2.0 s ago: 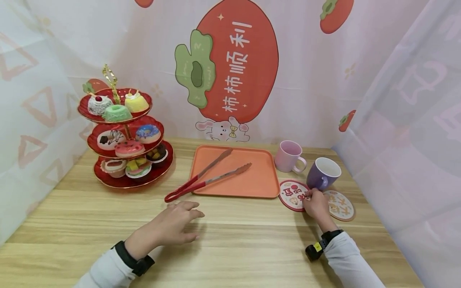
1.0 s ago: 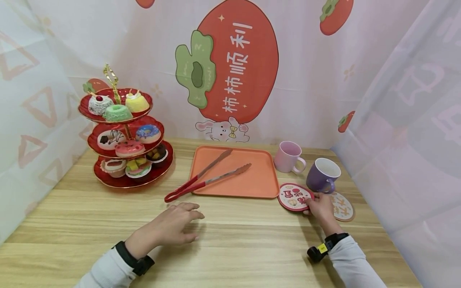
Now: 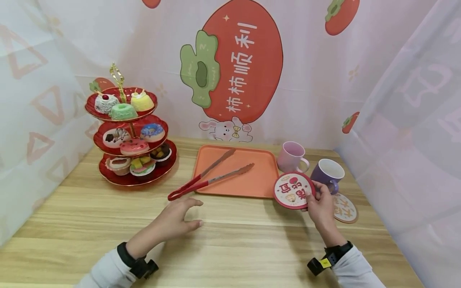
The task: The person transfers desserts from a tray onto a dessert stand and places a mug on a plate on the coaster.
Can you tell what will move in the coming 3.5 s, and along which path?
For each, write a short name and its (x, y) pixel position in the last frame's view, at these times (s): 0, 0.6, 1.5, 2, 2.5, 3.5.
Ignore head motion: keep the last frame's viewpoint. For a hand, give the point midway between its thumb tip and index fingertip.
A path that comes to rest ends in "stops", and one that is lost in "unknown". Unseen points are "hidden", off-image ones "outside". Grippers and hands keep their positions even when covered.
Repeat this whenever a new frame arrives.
red-rimmed round coaster: (294, 191) (261, 202) (231, 216) (224, 214) (193, 205) (121, 199)
left hand: (199, 214) (208, 203) (215, 209) (208, 207) (176, 197) (105, 196)
right hand: (307, 188) (273, 197) (243, 208) (240, 208) (243, 211) (254, 220)

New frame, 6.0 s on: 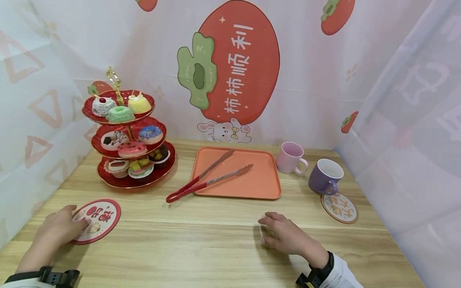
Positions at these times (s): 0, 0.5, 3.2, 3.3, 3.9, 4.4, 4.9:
left hand: (76, 214) (105, 204) (192, 246) unknown

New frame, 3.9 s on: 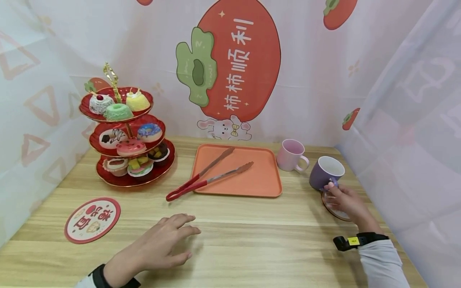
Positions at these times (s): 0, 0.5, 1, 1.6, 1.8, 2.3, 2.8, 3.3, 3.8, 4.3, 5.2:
purple mug: (326, 174) (326, 173) (325, 174) (311, 175) (300, 178) (276, 188) (257, 202) (237, 217) (229, 218) (225, 217) (182, 202)
left hand: (192, 245) (190, 246) (188, 245) (187, 238) (189, 235) (196, 221) (207, 214) (227, 216) (225, 219) (220, 218) (177, 202)
right hand: (325, 188) (331, 186) (331, 187) (323, 190) (315, 194) (295, 202) (278, 214) (259, 227) (250, 229) (247, 227) (262, 219)

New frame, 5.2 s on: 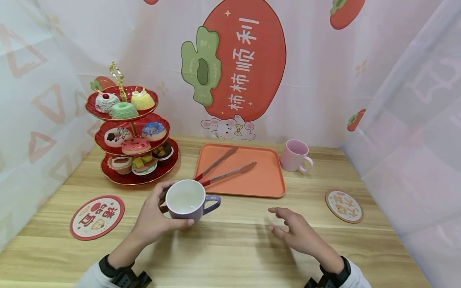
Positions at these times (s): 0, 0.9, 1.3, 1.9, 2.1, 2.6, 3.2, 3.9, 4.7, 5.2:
purple mug: (186, 202) (140, 190) (123, 190) (101, 194) (96, 195) (88, 201) stops
left hand: (181, 201) (133, 187) (115, 186) (93, 190) (87, 191) (79, 198) (75, 204) (104, 188) (159, 219) (165, 226)
right hand: (265, 219) (297, 207) (311, 206) (324, 204) (328, 203) (336, 204) (339, 205) (339, 204) (341, 205) (343, 206)

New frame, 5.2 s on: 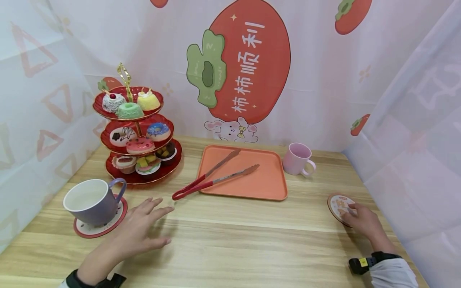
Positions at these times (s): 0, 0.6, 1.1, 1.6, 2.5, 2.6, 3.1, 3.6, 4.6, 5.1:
orange-rimmed round coaster: (344, 209) (344, 209) (344, 209) (347, 211) (347, 210) (347, 210) (346, 205) (342, 202) (300, 201) (284, 201)
left hand: (168, 226) (184, 238) (188, 242) stops
right hand: (346, 210) (351, 211) (352, 211) (359, 209) (362, 206) (362, 206) (363, 199) (358, 198) (313, 195) (297, 198)

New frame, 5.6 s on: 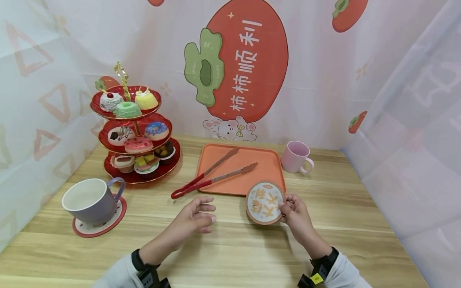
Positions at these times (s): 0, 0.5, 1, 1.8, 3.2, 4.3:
orange-rimmed round coaster: (265, 202) (249, 211) (241, 213) (235, 212) (182, 216) (152, 221)
left hand: (211, 209) (222, 212) (223, 208) (215, 207) (164, 211) (131, 216)
right hand: (278, 202) (261, 206) (255, 208) (250, 210) (277, 208) (281, 211)

